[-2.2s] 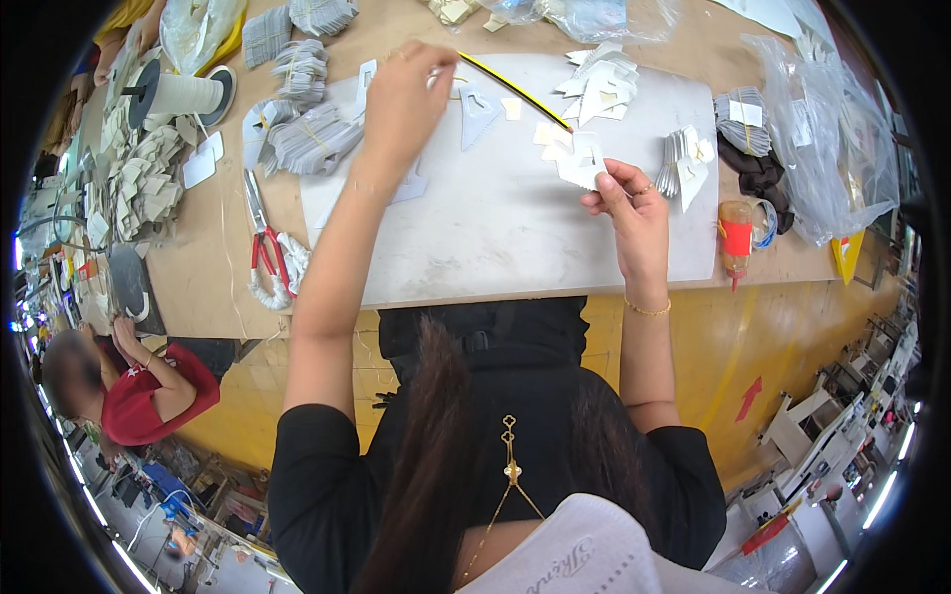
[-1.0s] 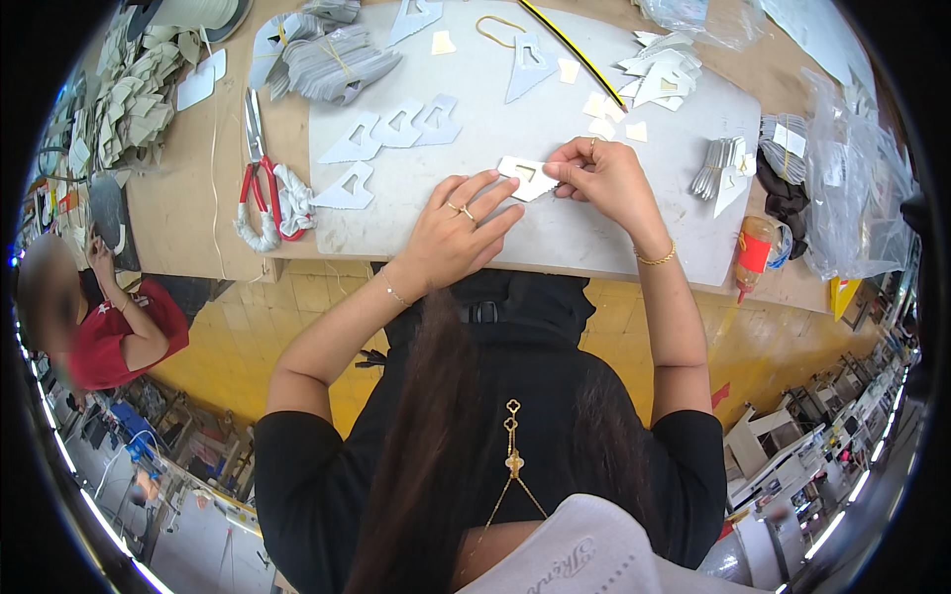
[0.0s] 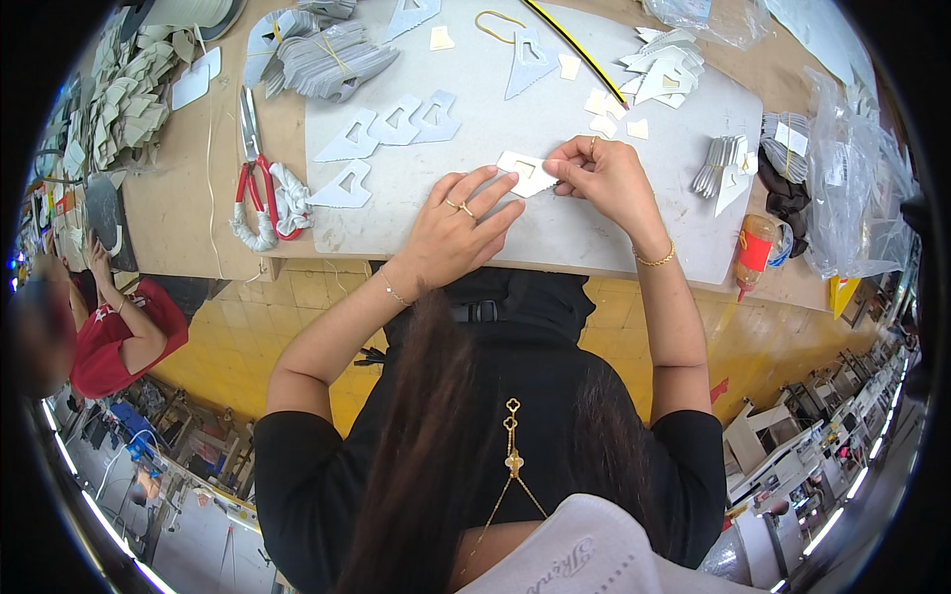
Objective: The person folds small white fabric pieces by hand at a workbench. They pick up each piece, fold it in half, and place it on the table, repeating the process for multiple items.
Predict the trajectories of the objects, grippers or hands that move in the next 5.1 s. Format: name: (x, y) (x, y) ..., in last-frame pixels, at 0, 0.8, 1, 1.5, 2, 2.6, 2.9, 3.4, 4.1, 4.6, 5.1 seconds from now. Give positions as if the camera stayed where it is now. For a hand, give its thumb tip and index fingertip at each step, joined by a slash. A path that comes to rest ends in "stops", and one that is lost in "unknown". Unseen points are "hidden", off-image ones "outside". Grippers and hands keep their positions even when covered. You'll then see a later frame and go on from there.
left hand: (496, 230)/(516, 205) (492, 202)/(504, 174) (493, 203)/(505, 174) unknown

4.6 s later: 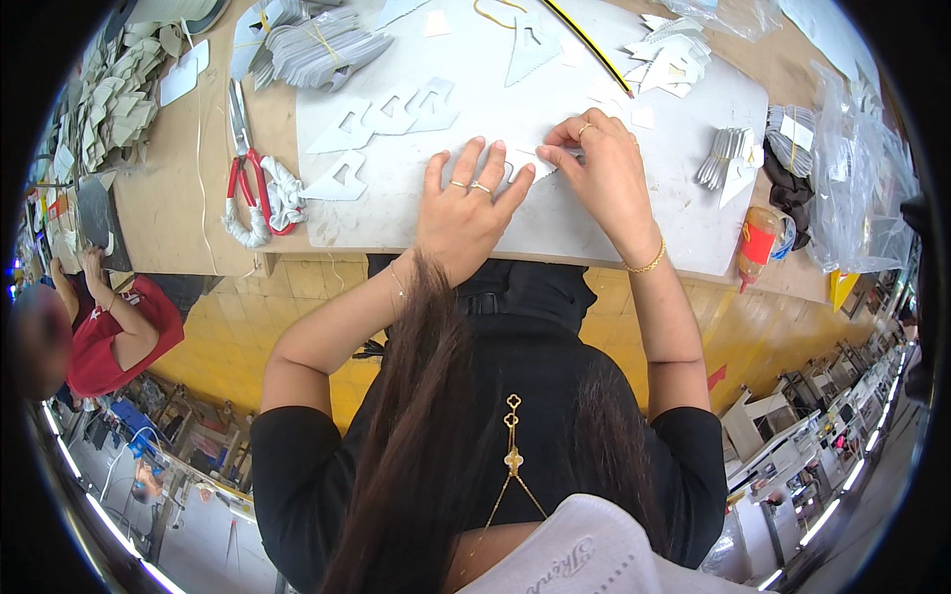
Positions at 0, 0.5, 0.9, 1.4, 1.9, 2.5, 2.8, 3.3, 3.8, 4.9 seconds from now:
white fabric piece with cutout: (528, 163) (527, 163) (529, 163) (527, 163) (520, 170) (538, 209) (545, 227) (548, 238) (550, 233) (552, 231)
small cream fabric patch: hidden hidden hidden hidden hidden (534, 187) (538, 202) (542, 215) (545, 209) (550, 204)
left hand: (500, 200)/(526, 170) (504, 207)/(527, 172) (500, 209)/(530, 170) (513, 210)/(530, 168) (505, 210)/(501, 159) (517, 180)/(517, 183) (523, 196)/(520, 200) (526, 209)/(521, 215) (526, 200)/(526, 209) (527, 204)/(527, 207)
right hand: (545, 150)/(556, 144) (540, 149)/(553, 146) (534, 145)/(547, 143) (527, 141)/(541, 142) (532, 161)/(540, 149) (548, 186)/(545, 185) (549, 199)/(547, 199) (555, 207)/(550, 201) (558, 199)/(565, 201) (563, 217)/(564, 214)

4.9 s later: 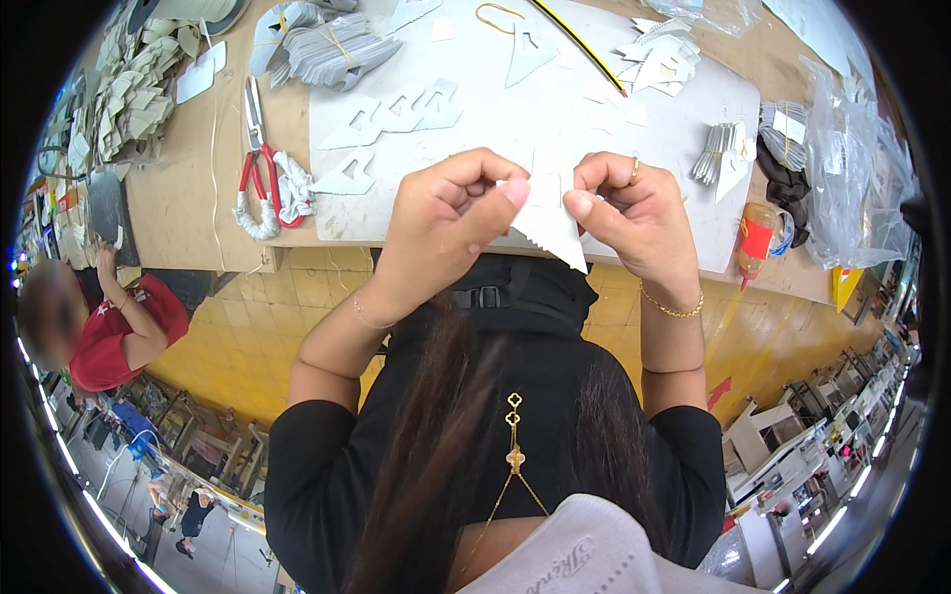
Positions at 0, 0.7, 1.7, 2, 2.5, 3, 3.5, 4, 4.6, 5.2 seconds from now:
white fabric piece with cutout: (548, 212) (551, 161) (663, 65) stops
white fabric piece with cutout: (528, 52) (528, 52) (528, 52) (513, 46) (588, 54) (560, 157) (528, 162) stops
left hand: (524, 187)/(525, 191) (532, 183)/(521, 153) (449, 118)/(436, 87) (454, 30)/(447, 8) outside (512, 161)/(520, 130) (507, 216)/(518, 188) stops
right hand: (559, 200)/(561, 200) (577, 161)/(580, 165) (522, 76)/(543, 62) (524, 75)/(523, 59) (608, 85)/(609, 66) (580, 151)/(582, 153) (548, 157)/(553, 163) (545, 157)/(551, 165) (547, 157)/(552, 166) (549, 166)/(557, 166)

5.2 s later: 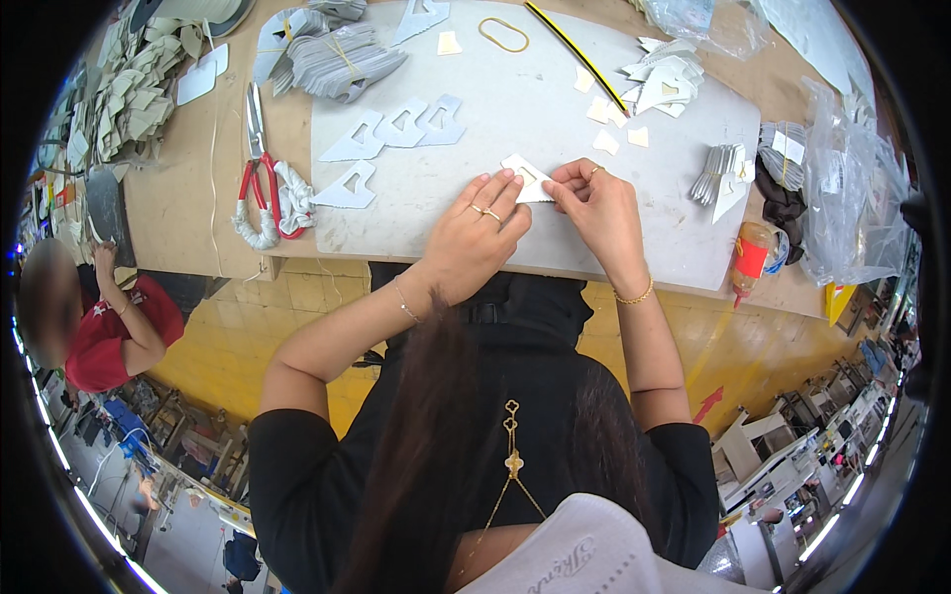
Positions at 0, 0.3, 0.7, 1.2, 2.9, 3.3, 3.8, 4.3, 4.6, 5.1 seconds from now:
white fabric piece with cutout: (528, 178) (528, 177) (527, 176) (530, 177) (537, 187) (537, 182) (538, 182) (539, 181) (530, 180) (574, 165)
small cream fabric patch: (526, 175) hidden hidden hidden hidden hidden hidden hidden hidden (557, 171)
left hand: (507, 234)/(523, 207) (509, 234)/(531, 192) (515, 231)/(530, 191) (517, 232)/(530, 192) (513, 218)/(528, 191) (511, 219)/(525, 195) (516, 225)/(532, 202) (517, 219)/(532, 197) (509, 187)/(513, 149) (522, 166)/(530, 152)
right hand: (549, 183)/(557, 183) (548, 182)/(557, 181) (549, 178)/(559, 182) (543, 169)/(553, 168) (542, 171)/(555, 166) (541, 169)/(557, 168) (541, 165)/(556, 168) (546, 167)/(559, 168) (540, 172)/(549, 165) (566, 178)/(570, 144)

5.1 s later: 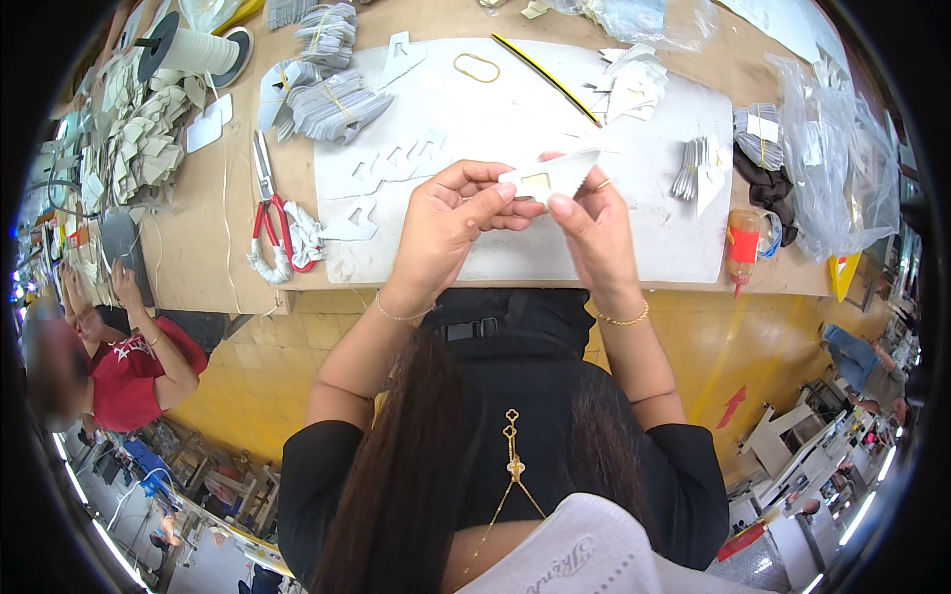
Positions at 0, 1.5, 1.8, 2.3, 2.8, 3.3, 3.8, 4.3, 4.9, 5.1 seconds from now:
white fabric piece with cutout: (547, 177) (561, 223) (550, 218) (557, 225) (540, 247) (593, 162) (632, 91) stops
white fabric piece with cutout: (400, 58) (400, 58) (400, 58) (400, 58) (400, 58) (400, 58) (400, 58) (394, 41) (629, 125) (623, 122)
small cream fabric patch: (535, 186) (538, 219) (530, 222) (536, 229) hidden hidden hidden hidden hidden hidden
left hand: (503, 185)/(510, 172) (521, 221)/(494, 148) (508, 222)/(478, 148) (516, 226)/(466, 125) (523, 249)/(509, 178) (520, 212)/(489, 137) (426, 153)/(406, 119) (393, 69)/(385, 71) (535, 69)/(521, 63) (531, 27)/(531, 28)
right hand: (542, 191)/(544, 160) (536, 227)/(539, 220) (537, 231)/(536, 218) (532, 238)/(534, 231) (535, 251)/(540, 232) (610, 156)/(610, 146) (536, 123)/(545, 97) (520, 150)/(521, 132) (601, 126)/(605, 127) (605, 142)/(612, 142)

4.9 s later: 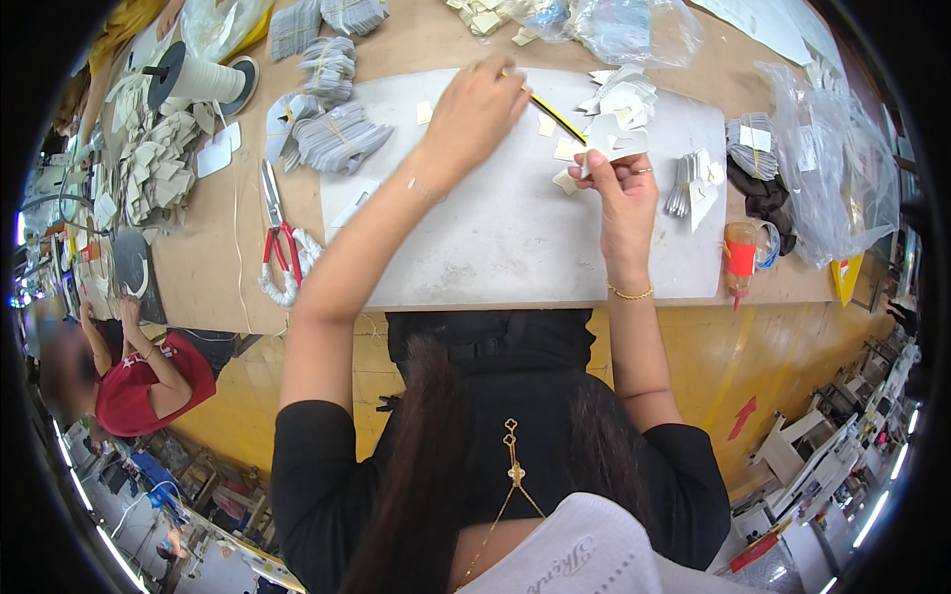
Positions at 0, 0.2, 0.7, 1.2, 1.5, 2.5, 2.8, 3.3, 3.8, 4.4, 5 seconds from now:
white fabric piece with cutout: (618, 147) (612, 145) (636, 157) (620, 164) (577, 197) (515, 226) stops
small cream fabric patch: hidden hidden (515, 121) (511, 127) (513, 225) stops
left hand: (527, 96)/(514, 90) (524, 52)/(523, 54) (510, 113)/(523, 95) (506, 121)/(510, 88) (511, 205)/(518, 181) (503, 279)/(513, 258) (504, 279)/(516, 255) (506, 279)/(515, 256) (506, 283)/(522, 258) (512, 273)/(526, 236) (522, 271)/(525, 233)
right hand: (592, 150)/(597, 150) (595, 166)/(603, 165) (624, 176)/(630, 174) (635, 178)/(628, 169) (596, 194)/(595, 186) (531, 213)/(538, 212) stops

